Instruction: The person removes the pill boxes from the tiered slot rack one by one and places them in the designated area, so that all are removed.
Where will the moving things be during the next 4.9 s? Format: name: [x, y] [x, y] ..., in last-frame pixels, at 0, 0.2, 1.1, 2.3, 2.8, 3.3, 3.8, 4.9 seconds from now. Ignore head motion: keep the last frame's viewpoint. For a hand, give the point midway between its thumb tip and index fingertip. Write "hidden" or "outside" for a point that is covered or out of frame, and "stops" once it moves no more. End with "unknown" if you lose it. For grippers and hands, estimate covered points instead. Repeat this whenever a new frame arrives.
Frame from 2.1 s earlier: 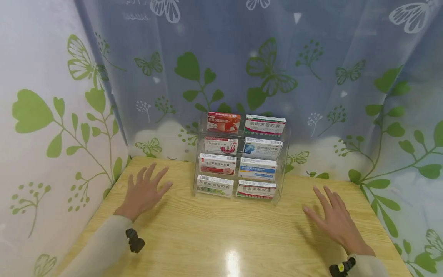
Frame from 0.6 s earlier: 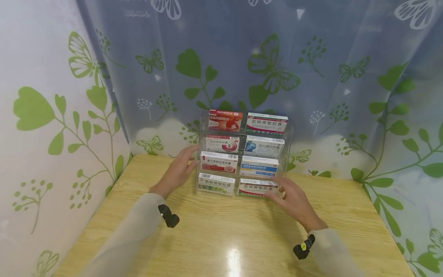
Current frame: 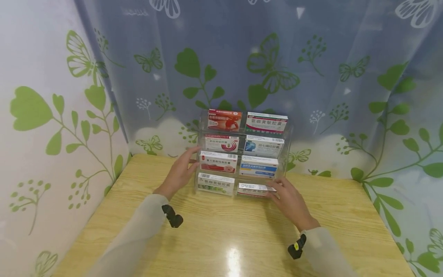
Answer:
white pill box with magenta and green stripes: [257, 190] [256, 189] [254, 179] [212, 217] stops
white pill box with green circles: [216, 184] [216, 184] [216, 184] [216, 184] [216, 184] [216, 184] [216, 183] [255, 195]
right hand: [263, 186] [265, 185] [263, 176] [224, 204] [228, 199] [232, 181] [230, 179] [271, 185]

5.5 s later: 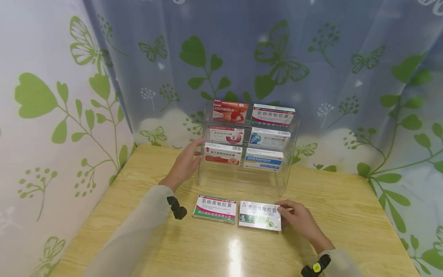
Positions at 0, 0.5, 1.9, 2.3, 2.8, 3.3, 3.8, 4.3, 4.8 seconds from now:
white pill box with blue and yellow stripes: [264, 159] [264, 159] [263, 159] [262, 160] [269, 150] [295, 172] [306, 215] [301, 223] [299, 222]
right hand: [273, 203] [271, 207] [273, 154] [272, 156] [282, 146] [307, 165] [313, 200] [304, 208] [300, 207]

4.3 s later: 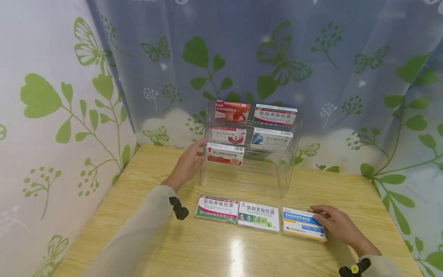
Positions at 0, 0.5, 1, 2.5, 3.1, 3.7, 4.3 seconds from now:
white pill box with blue and yellow stripes: [304, 224] [302, 222] [300, 223] [290, 225] stops
white pill box with red band: [225, 154] [225, 154] [225, 154] [225, 154] [224, 156] [234, 146] [241, 184]
right hand: [306, 209] [303, 208] [302, 209] [249, 151] [236, 152] [249, 144] [258, 177]

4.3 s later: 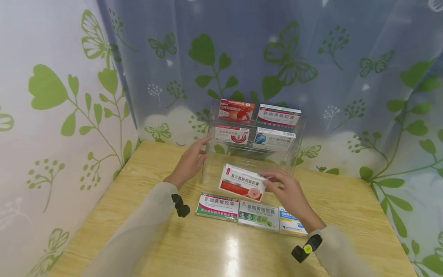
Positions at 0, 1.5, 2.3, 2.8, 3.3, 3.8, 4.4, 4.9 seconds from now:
white pill box with red band: [243, 182] [215, 231] stops
white pill box with blue head picture: [275, 138] [275, 138] [275, 138] [275, 138] [275, 138] [274, 140] [281, 134] [267, 192]
right hand: [260, 176] [234, 225] [237, 214] [266, 158] [280, 136] [283, 137] [292, 132] [280, 182]

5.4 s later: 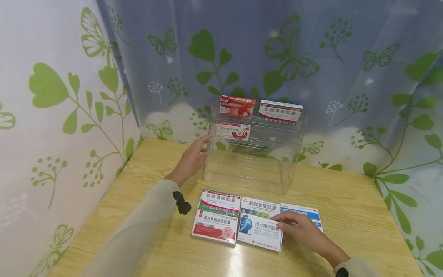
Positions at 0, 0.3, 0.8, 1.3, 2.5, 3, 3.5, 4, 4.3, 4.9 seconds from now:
right hand: [272, 216] [271, 219] [267, 222] [262, 232] [252, 226] [232, 241] [260, 208] [282, 153] [275, 138] [245, 129]

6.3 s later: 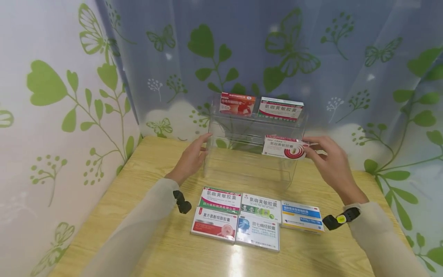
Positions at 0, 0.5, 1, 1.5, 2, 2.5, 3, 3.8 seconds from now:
white pill box with red swirl: [284, 148] [303, 188] [308, 236] [302, 241] stops
right hand: [298, 144] [316, 181] [318, 222] [312, 229] [325, 209] [330, 148] [301, 114] [299, 100]

